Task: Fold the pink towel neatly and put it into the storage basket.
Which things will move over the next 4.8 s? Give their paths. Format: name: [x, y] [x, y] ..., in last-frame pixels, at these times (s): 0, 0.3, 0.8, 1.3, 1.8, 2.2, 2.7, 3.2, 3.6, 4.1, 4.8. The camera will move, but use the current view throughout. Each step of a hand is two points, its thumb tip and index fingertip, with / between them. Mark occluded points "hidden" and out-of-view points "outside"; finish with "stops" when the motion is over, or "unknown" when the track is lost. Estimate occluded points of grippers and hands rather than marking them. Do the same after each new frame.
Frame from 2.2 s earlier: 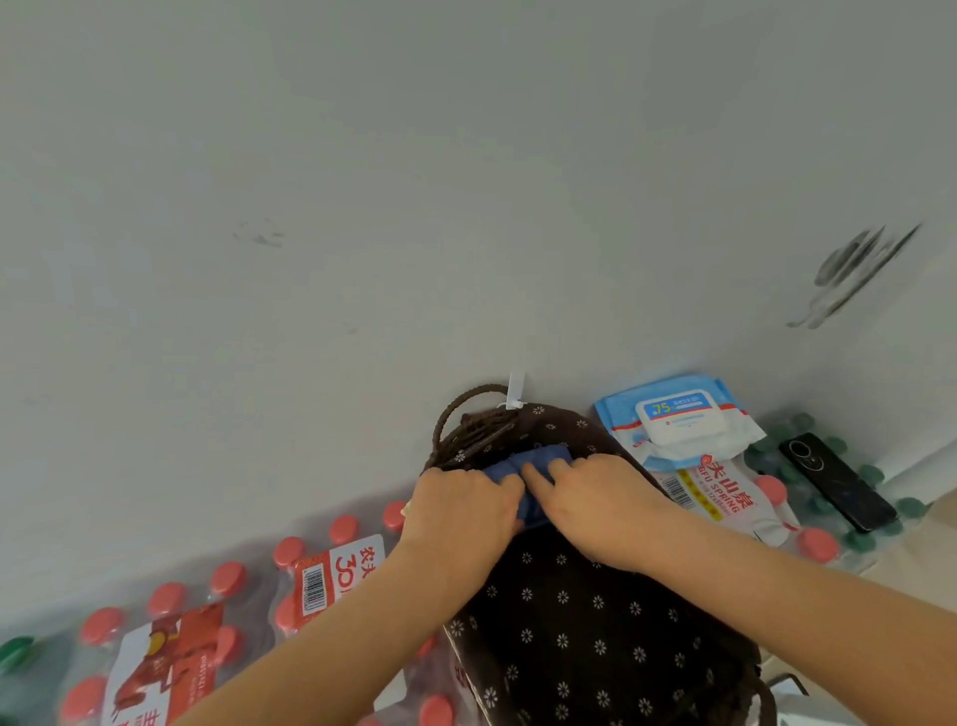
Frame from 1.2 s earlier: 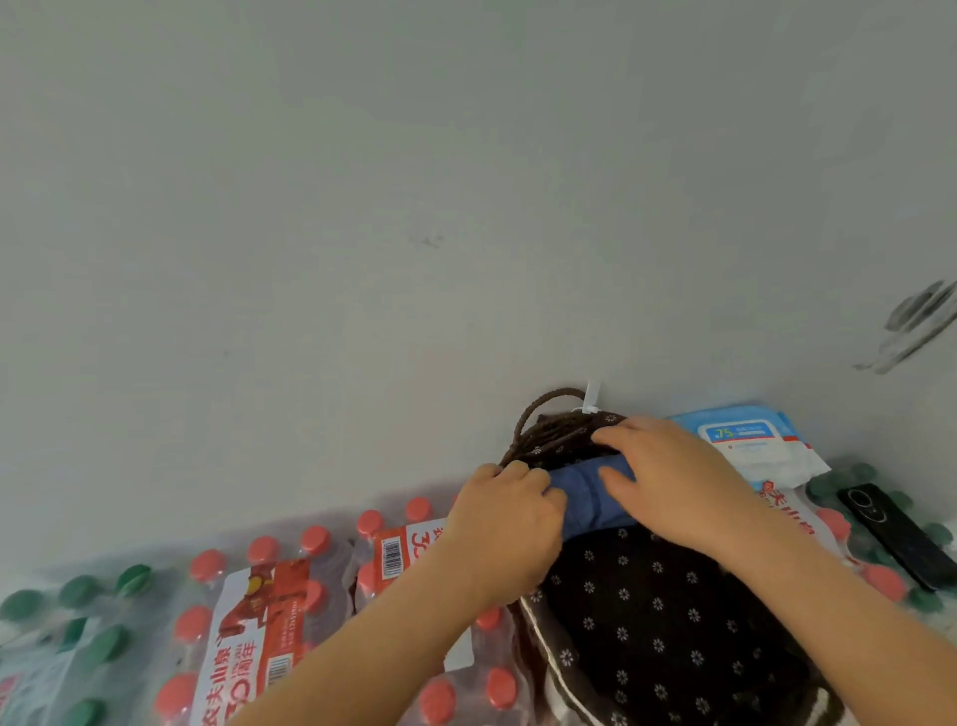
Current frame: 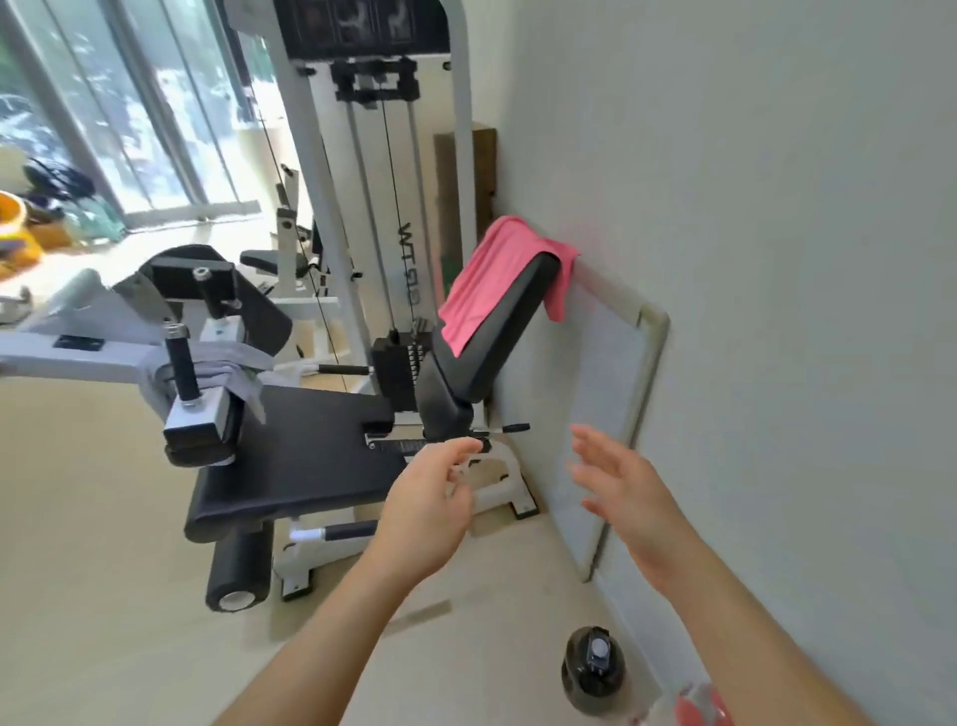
pink towel: [498, 274] [498, 274] [498, 274] [499, 261] [544, 276] [588, 408] outside outside outside outside outside
left hand: [460, 477]/[485, 437] [475, 350]/[483, 317] [502, 272]/[508, 261] [503, 241]/[501, 252] [532, 230]/[521, 237] [590, 286]/[590, 280] [831, 587]/[791, 580] outside outside unknown
right hand: [569, 466]/[564, 425] [529, 339]/[533, 289] [531, 256]/[532, 228] [530, 240]/[534, 250] [572, 245]/[565, 247] [665, 456]/[665, 464] outside unknown

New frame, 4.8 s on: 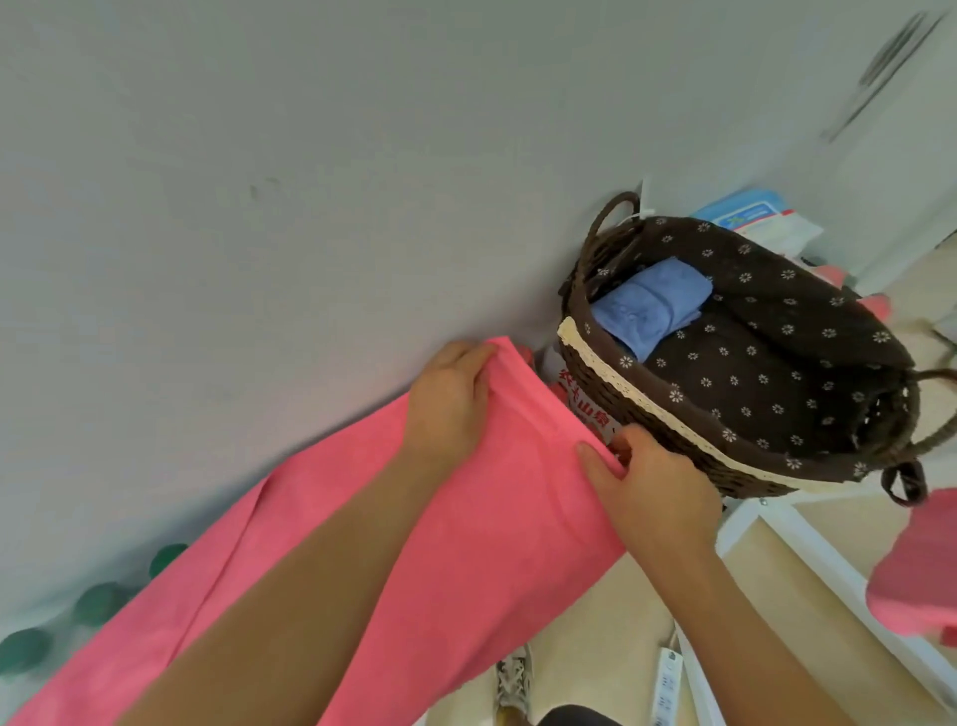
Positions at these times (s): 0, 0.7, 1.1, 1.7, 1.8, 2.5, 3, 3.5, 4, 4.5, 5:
pink towel: [411, 561] [357, 560] [355, 606] [302, 630] [268, 648] [232, 674] outside outside [210, 709] [274, 719] [464, 567]
left hand: [476, 378]/[485, 353] [514, 466]/[517, 421] [241, 663]/[272, 630] outside outside outside outside outside outside [62, 517]/[61, 503] [446, 390]/[441, 388]
right hand: [585, 440]/[613, 446] [545, 486]/[560, 444] [452, 492]/[446, 443] [144, 686]/[150, 685] [110, 680]/[132, 677] outside outside outside outside [414, 694]/[378, 691] [661, 553]/[644, 548]

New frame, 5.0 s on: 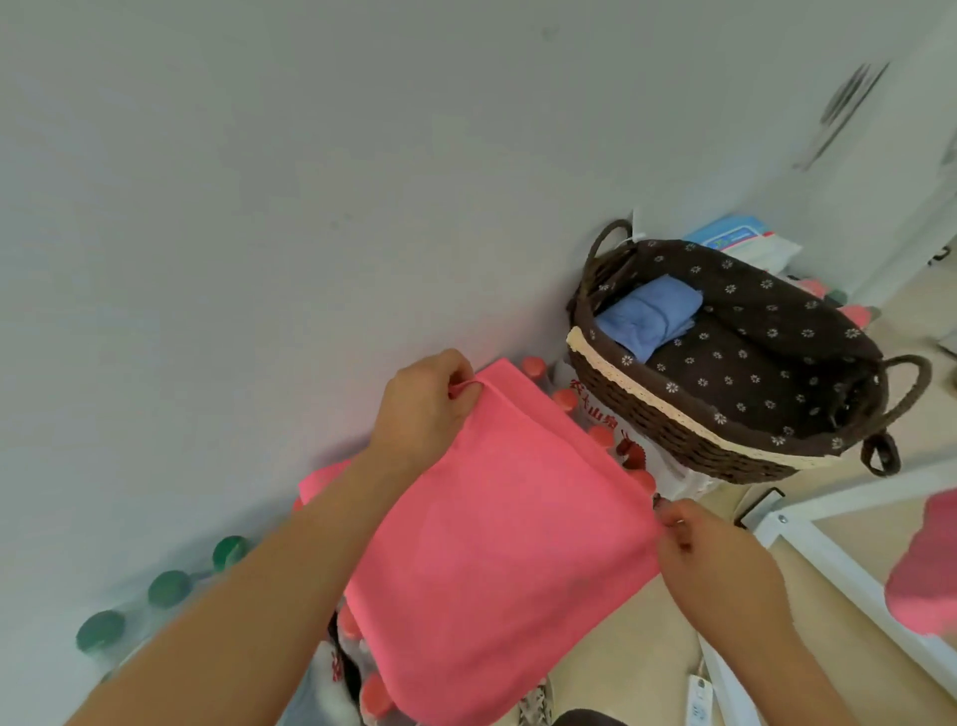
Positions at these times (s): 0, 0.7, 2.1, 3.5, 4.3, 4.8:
pink towel: [493, 539] [493, 513] [506, 493] outside outside outside
left hand: [471, 390]/[467, 389] [473, 409]/[489, 395] [363, 472]/[334, 497] [80, 683]/[47, 648] outside outside
right hand: [668, 530]/[653, 527] [502, 362]/[496, 361] [561, 327]/[552, 319] [101, 638]/[88, 641] [319, 618]/[298, 603] [340, 537]/[345, 540]

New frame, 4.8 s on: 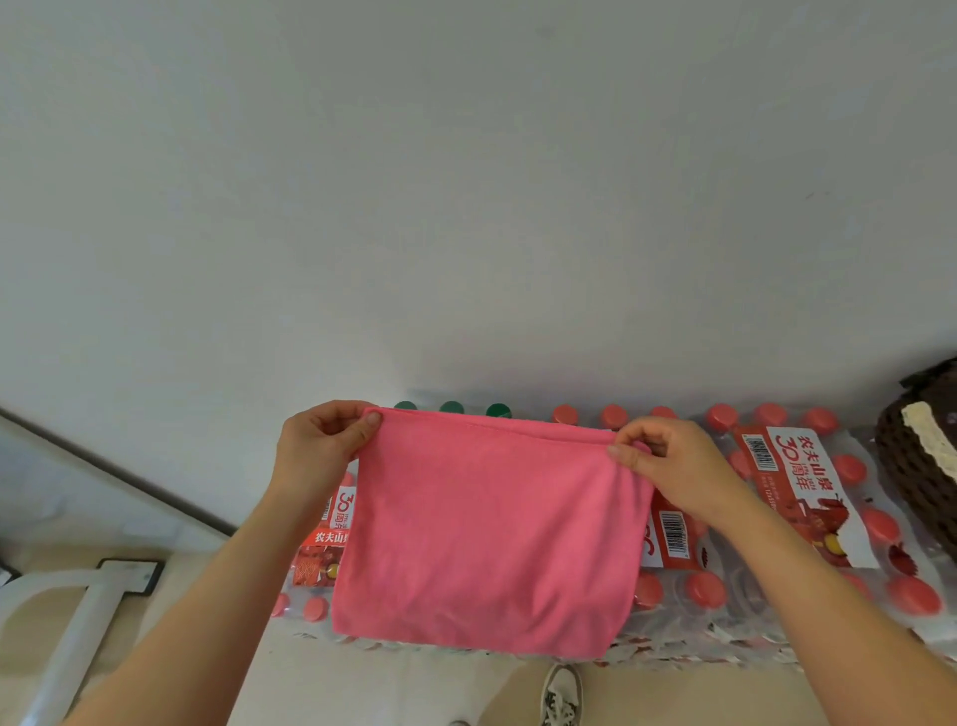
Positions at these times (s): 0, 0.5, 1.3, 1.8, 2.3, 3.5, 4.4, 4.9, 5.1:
pink towel: [493, 531] [496, 527] [546, 444] [537, 511] [543, 520] [536, 540] [541, 479] stops
left hand: [376, 418]/[380, 411] [361, 398]/[369, 393] [374, 471]/[379, 459] [389, 586]/[410, 577] [389, 594]/[415, 588] [382, 636]/[390, 644] [421, 423]/[426, 421] [422, 424]/[426, 410] [422, 437]/[433, 427]
right hand: [606, 452]/[612, 456] [637, 442]/[642, 450] [705, 494]/[720, 505] [645, 625]/[651, 584] [715, 598]/[712, 582] [726, 661]/[705, 658] [645, 418]/[646, 419] [632, 418]/[636, 411] [630, 431]/[625, 422]

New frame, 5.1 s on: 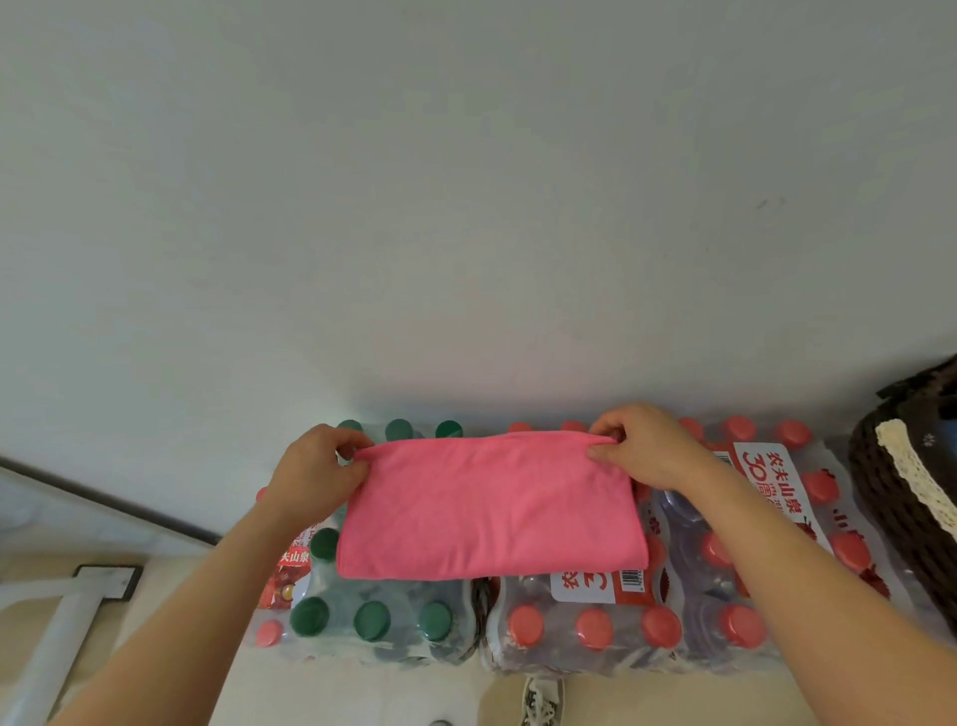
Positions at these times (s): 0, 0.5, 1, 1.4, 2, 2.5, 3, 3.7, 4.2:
pink towel: [490, 504] [487, 419] [488, 547] [496, 544] [496, 534] [486, 534] [468, 530] [388, 597] [449, 552]
left hand: [363, 461]/[376, 449] [313, 461]/[332, 446] [339, 639]/[373, 632] [363, 494]/[368, 472] [362, 501]/[353, 482] [339, 530]/[364, 533] [325, 573]/[350, 563] [279, 617]/[287, 600] [458, 467]/[453, 469]
right hand: [587, 451]/[583, 440] [645, 452]/[646, 445] [637, 592]/[639, 586] [619, 460]/[621, 435] [623, 453]/[620, 424] [308, 666]/[327, 589] [366, 646]/[351, 614] [347, 664]/[327, 639] [516, 524]/[517, 528]

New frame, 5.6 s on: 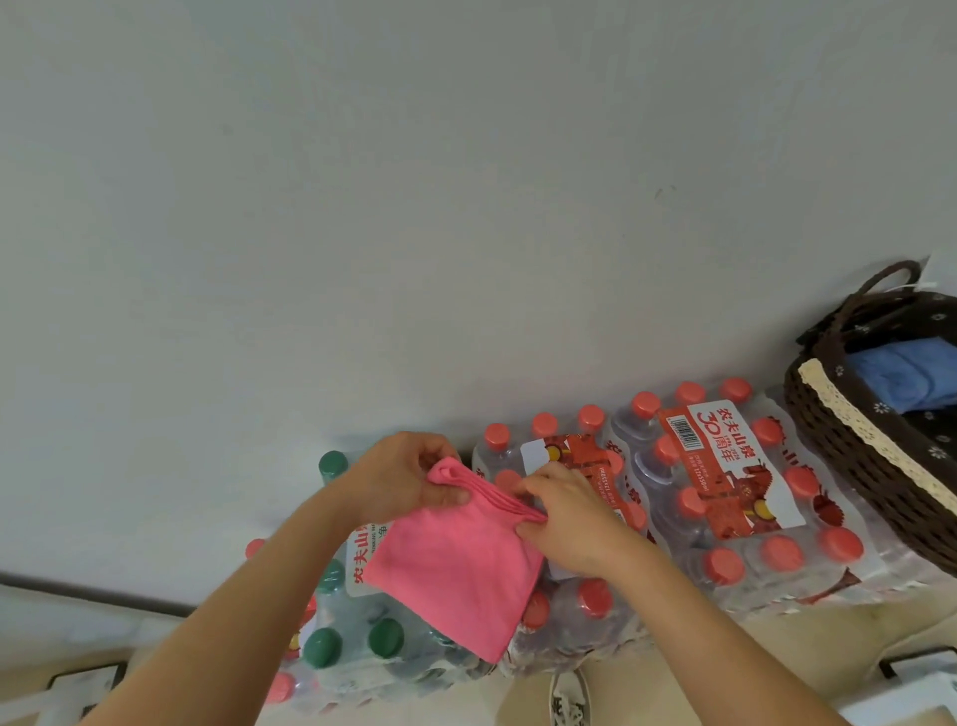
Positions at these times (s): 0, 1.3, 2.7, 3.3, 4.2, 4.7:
pink towel: [461, 561] [559, 511] [562, 487] [565, 480] [567, 529] [566, 546]
left hand: [470, 500]/[457, 482] [553, 592]/[565, 547] [529, 490]/[522, 506] [529, 456]/[515, 445] [545, 586]/[535, 553] [536, 572]/[517, 526]
right hand: [516, 518]/[505, 484] [593, 591]/[591, 538] [584, 490]/[590, 491] [572, 457]/[589, 439] [628, 560]/[611, 523] [603, 548]/[606, 471]

